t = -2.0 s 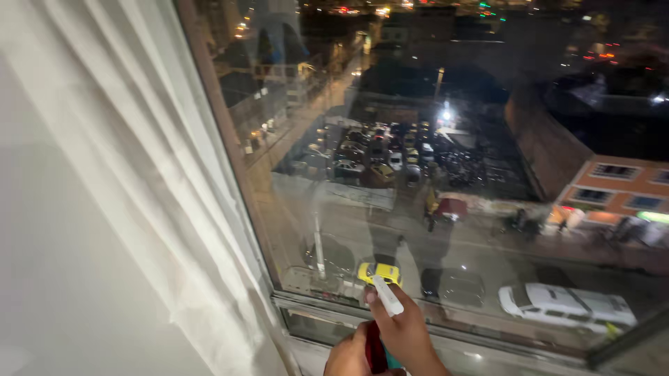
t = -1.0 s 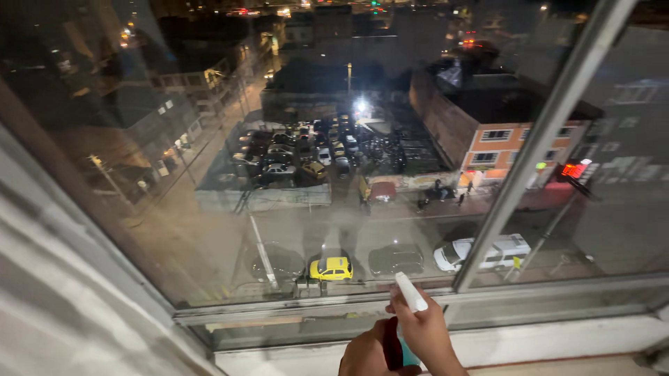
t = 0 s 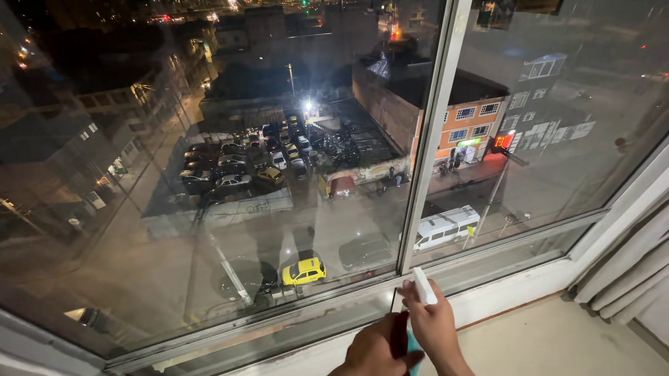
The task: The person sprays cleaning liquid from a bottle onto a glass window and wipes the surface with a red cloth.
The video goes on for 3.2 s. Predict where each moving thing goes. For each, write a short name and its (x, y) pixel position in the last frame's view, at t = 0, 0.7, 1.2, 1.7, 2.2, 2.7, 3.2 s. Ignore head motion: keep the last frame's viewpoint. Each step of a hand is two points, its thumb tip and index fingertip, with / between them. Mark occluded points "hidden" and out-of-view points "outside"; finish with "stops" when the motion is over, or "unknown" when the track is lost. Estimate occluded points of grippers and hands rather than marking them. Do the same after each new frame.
spray bottle with white nozzle and teal liquid: (416, 334) (372, 315) (364, 328) (353, 313) (323, 302) (335, 305) (347, 278)
red cloth: (398, 334) (326, 330) (374, 290) (390, 275) (398, 268) (402, 298) (366, 273)
left hand: (416, 353)/(405, 335) (384, 303)/(382, 275) (367, 308)/(370, 300) (356, 293)/(366, 278) (340, 267)/(335, 268) (363, 295)/(362, 267) (359, 281)/(351, 285)
right hand: (406, 280)/(402, 286) (352, 301)/(354, 268) (373, 293)/(369, 284) (416, 267)/(409, 264) (406, 251)/(407, 259) (412, 267)/(406, 266) (413, 277)/(395, 281)

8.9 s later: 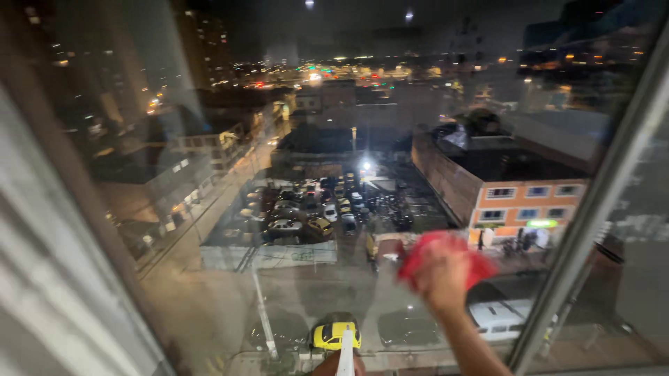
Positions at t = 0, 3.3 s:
spray bottle with white nozzle and teal liquid: (346, 361) (303, 359)
red cloth: (445, 261) (349, 186)
left hand: (361, 368)/outside (327, 356)/(315, 358)
right hand: (412, 273)/(418, 248) (310, 194)/(321, 161)

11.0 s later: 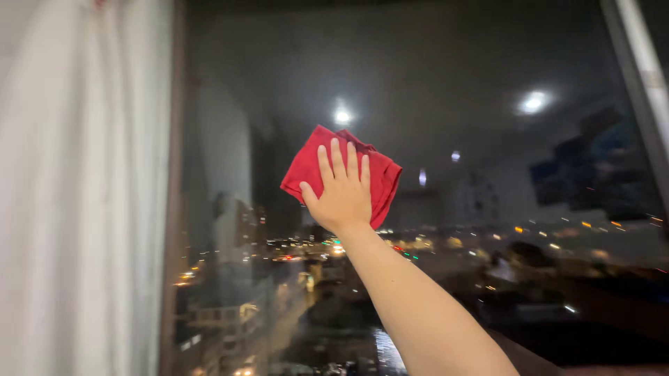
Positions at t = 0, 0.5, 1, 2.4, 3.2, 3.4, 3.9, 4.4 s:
spray bottle with white nozzle and teal liquid: hidden hidden outside (348, 357) outside outside outside outside
red cloth: (342, 178) (237, 220) (234, 255) (573, 247) (386, 287) (314, 289) (210, 318) (242, 340)
right hand: (304, 185)/(322, 149) (200, 245)/(208, 202) (199, 284)/(197, 240) (521, 238)/(555, 206) (336, 298)/(355, 253) (265, 309)/(279, 259) (192, 334)/(166, 298) outside/(195, 337)

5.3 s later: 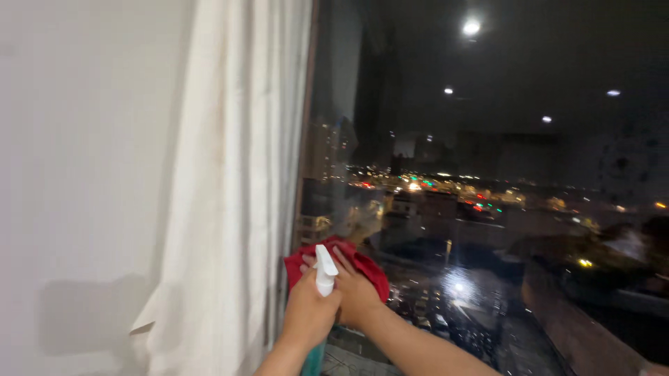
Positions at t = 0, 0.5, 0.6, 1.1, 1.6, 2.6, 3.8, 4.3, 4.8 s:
spray bottle with white nozzle and teal liquid: (320, 313) (410, 315) (432, 320) (515, 350) outside (475, 366) (329, 347) (322, 374) outside
red cloth: (338, 274) (457, 255) (483, 257) (648, 292) outside (509, 307) (307, 280) (320, 315) (439, 344)
left hand: (332, 291)/(335, 280) (432, 287)/(435, 254) (451, 295)/(463, 262) (542, 339)/(541, 339) outside (497, 349)/(500, 338) (336, 350)/(336, 344) outside/(341, 326) outside
right hand: (319, 299)/(299, 265) (424, 263)/(424, 228) (446, 259)/(450, 226) (575, 287)/(622, 247) outside (456, 313)/(476, 275) (277, 300)/(274, 264) (300, 334)/(291, 302) (396, 351)/(406, 317)

